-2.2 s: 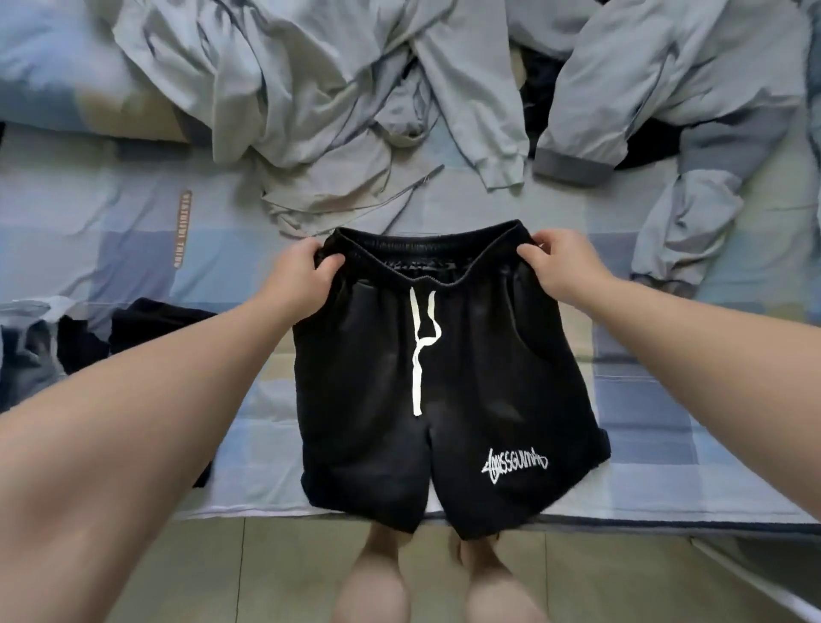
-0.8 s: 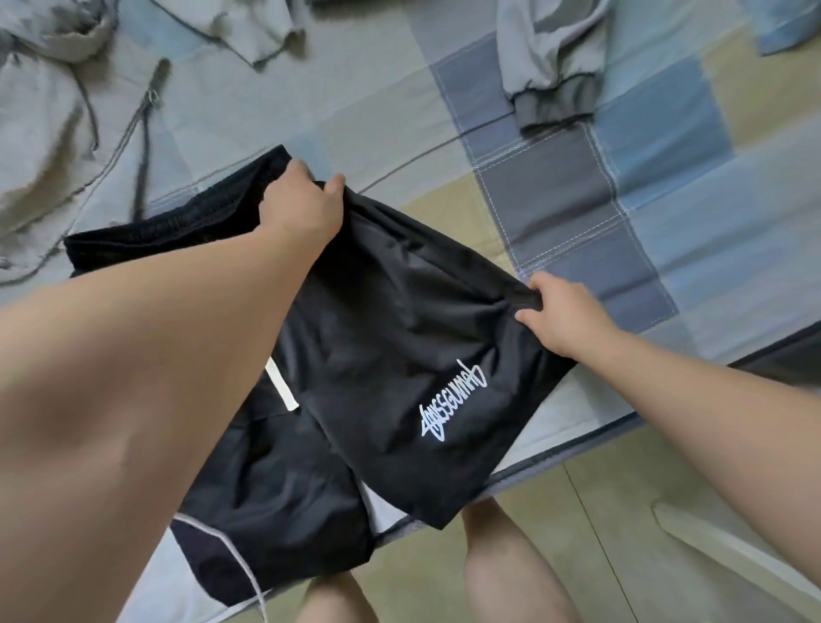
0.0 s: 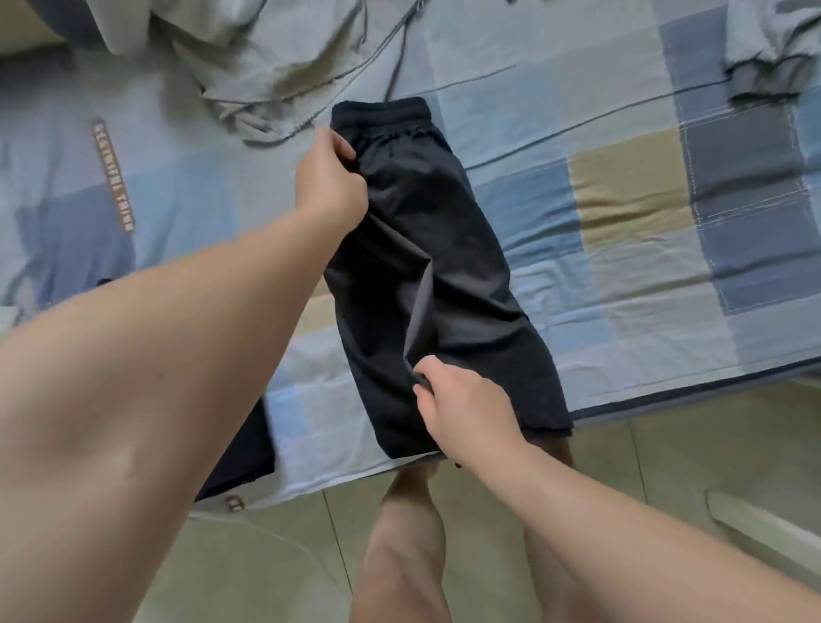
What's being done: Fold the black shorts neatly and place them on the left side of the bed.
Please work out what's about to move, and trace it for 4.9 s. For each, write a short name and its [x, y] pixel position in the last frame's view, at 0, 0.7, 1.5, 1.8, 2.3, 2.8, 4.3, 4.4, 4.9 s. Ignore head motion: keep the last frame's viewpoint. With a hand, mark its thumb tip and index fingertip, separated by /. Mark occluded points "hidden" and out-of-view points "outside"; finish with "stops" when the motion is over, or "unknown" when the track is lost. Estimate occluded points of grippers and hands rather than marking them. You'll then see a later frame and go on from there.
black shorts: [436, 283] [388, 298] [360, 301] [346, 312] [410, 326] [464, 450] [399, 289] [401, 286] [401, 281]
left hand: [333, 189]/[348, 158] [358, 305]/[331, 287] [356, 329]/[337, 284] [342, 341]/[310, 299] [406, 409]/[391, 398] [441, 530]/[432, 532] [348, 254]/[344, 261] [317, 259]/[318, 268] [358, 245]/[352, 251]
right hand: [416, 379]/[420, 375] [404, 283]/[400, 235] [347, 211]/[345, 155] [338, 231]/[332, 219] [486, 379]/[504, 359] [572, 494]/[576, 490] [466, 280]/[464, 227] [471, 283]/[467, 240] [452, 198]/[461, 202]

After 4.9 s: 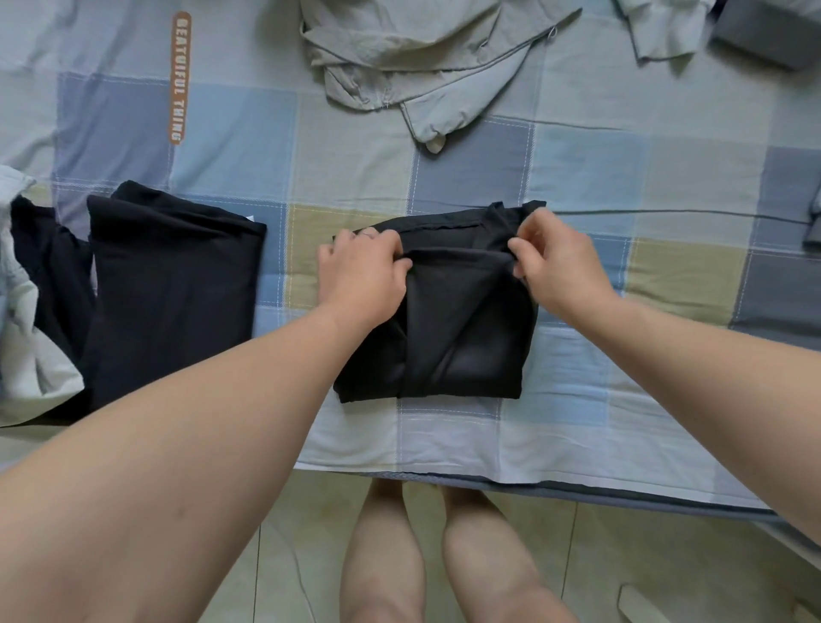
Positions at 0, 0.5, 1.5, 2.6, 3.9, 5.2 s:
black shorts: [443, 308] [450, 302] [442, 335] [24, 281] outside outside
left hand: [404, 248]/[394, 250] [428, 312]/[432, 290] [390, 332]/[368, 326] outside outside outside
right hand: [514, 238]/[521, 245] [488, 298]/[479, 279] [485, 340]/[493, 321] outside outside outside

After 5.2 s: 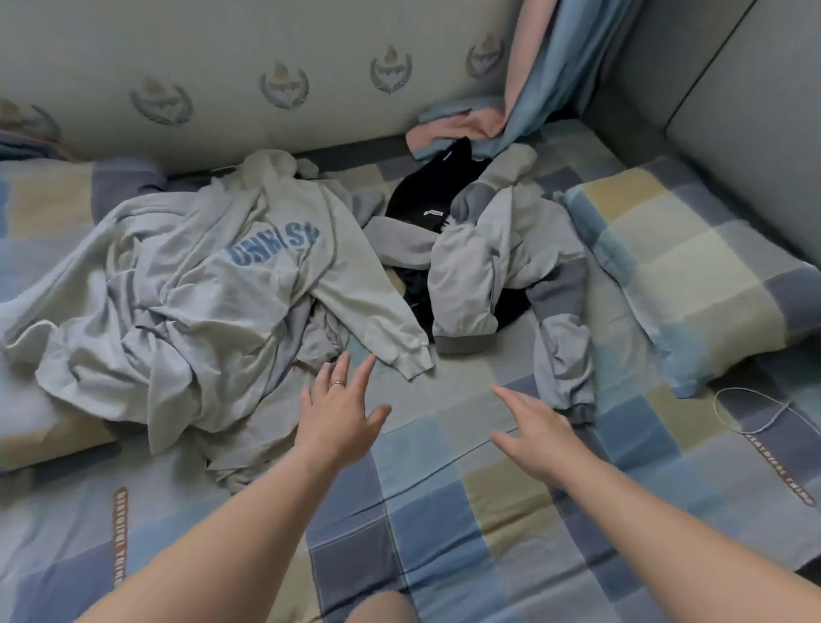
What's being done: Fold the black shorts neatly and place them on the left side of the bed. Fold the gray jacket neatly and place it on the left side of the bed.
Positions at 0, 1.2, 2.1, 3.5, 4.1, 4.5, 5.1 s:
gray jacket with knit sleeve panels: [511, 251] [496, 271] [580, 458] outside outside hidden hidden
left hand: [387, 399]/[370, 350] [459, 334]/[458, 308] [529, 577]/[536, 577] unknown
right hand: [490, 428]/[494, 381] [477, 317]/[481, 299] [618, 562]/[594, 511] unknown

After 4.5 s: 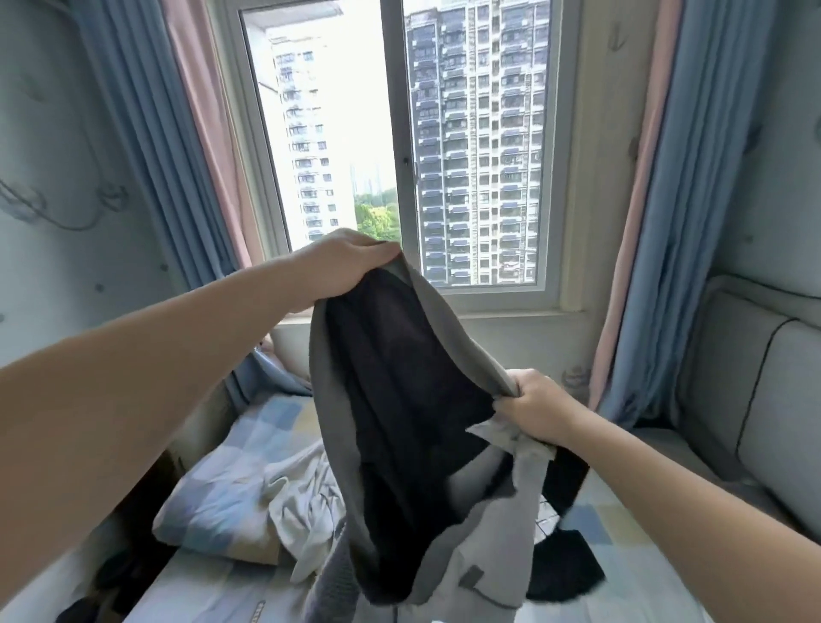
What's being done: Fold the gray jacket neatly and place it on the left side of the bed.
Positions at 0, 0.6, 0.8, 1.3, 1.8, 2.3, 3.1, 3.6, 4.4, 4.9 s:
gray jacket with knit sleeve panels: [436, 475] [361, 512] [332, 507] [302, 541] [479, 608] [534, 604] outside outside outside outside
left hand: [404, 245]/[401, 271] [358, 442]/[372, 429] [325, 397]/[337, 400] [356, 334]/[363, 350] [451, 493]/[445, 471] [508, 389]/[527, 411] [535, 531]/[515, 540] [489, 441]/[487, 462] [516, 494]/[520, 517] [555, 558]/[535, 568]
right hand: [495, 407]/[497, 410] [395, 318]/[384, 324] [396, 317]/[385, 319] [377, 480]/[366, 481] [473, 424]/[463, 437] [540, 495]/[568, 451] [555, 483]/[564, 511] [559, 545]/[562, 580] [565, 614]/[557, 553] [593, 527]/[583, 532]

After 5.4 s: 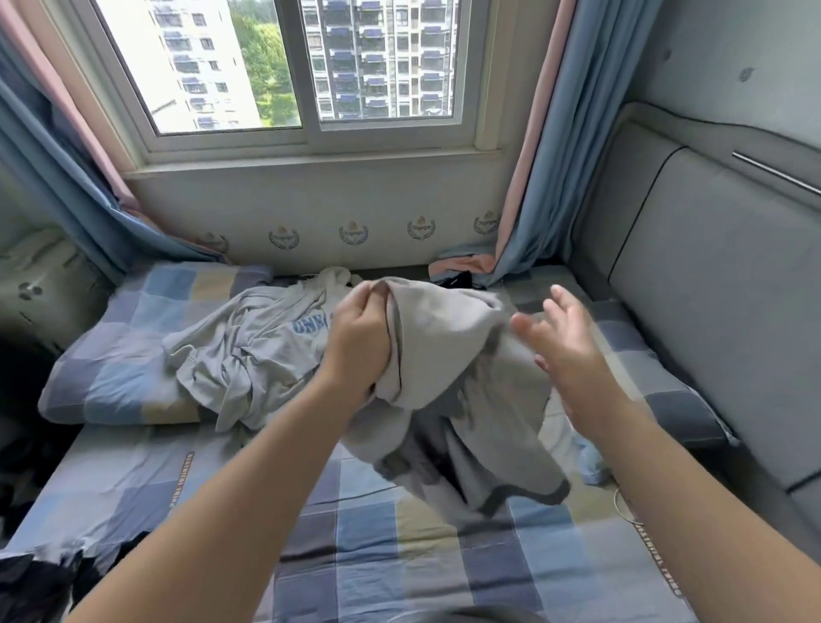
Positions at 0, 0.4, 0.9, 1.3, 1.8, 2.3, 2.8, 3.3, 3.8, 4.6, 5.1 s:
gray jacket with knit sleeve panels: [449, 398] [361, 443] [435, 448] [439, 425] [440, 456] [460, 476] [357, 569] outside outside outside [386, 450]
left hand: [381, 284]/[403, 302] [405, 267]/[405, 285] [423, 348]/[405, 364] [388, 295]/[412, 318] [449, 341]/[430, 347] [367, 353]/[384, 355] [338, 443]/[324, 448] [152, 468]/[157, 486] outside [274, 416]/[254, 454] [334, 364]/[335, 373]
right hand: [511, 311]/[544, 281] [434, 346]/[436, 353] [440, 250]/[436, 285] [427, 375]/[417, 347] [448, 282]/[438, 310] [460, 330]/[456, 337] [417, 423]/[427, 417] [440, 446]/[420, 442] outside/[473, 594] [530, 390]/[550, 423] [428, 359]/[424, 367]

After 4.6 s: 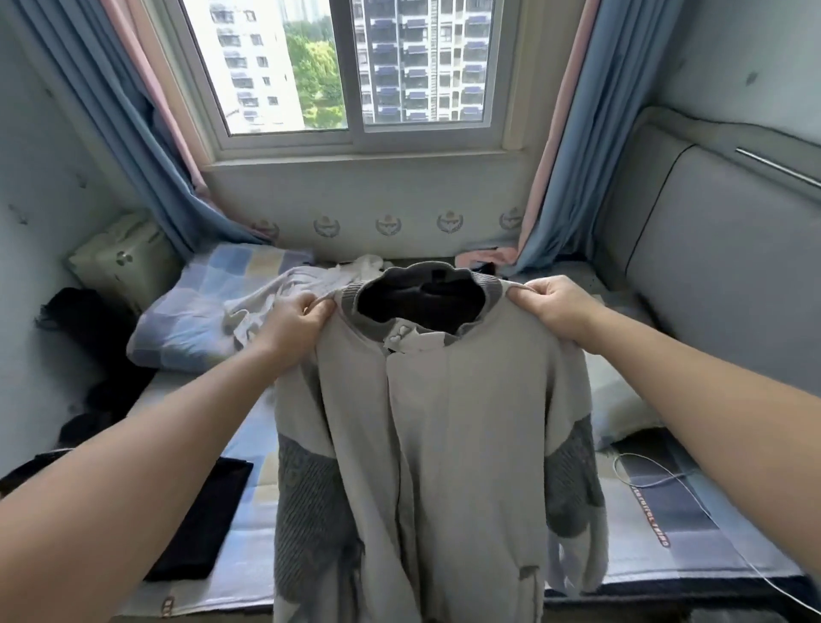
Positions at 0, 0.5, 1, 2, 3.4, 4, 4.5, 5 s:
gray jacket with knit sleeve panels: [436, 450] [406, 393] [411, 415] [414, 448] [441, 453] [475, 417] [513, 397] [414, 442]
left hand: [330, 297]/[316, 323] [366, 322]/[366, 330] [402, 422]/[399, 410] [356, 532]/[360, 527] [503, 539]/[489, 518] [564, 455]/[557, 418] [622, 428]/[614, 400] [606, 441]/[603, 416]
right hand: [506, 288]/[521, 315] [446, 322]/[443, 328] [437, 420]/[446, 402] [486, 509]/[488, 509] [588, 499]/[590, 501] [644, 410]/[641, 413] [674, 400]/[676, 404] [652, 428]/[656, 404]

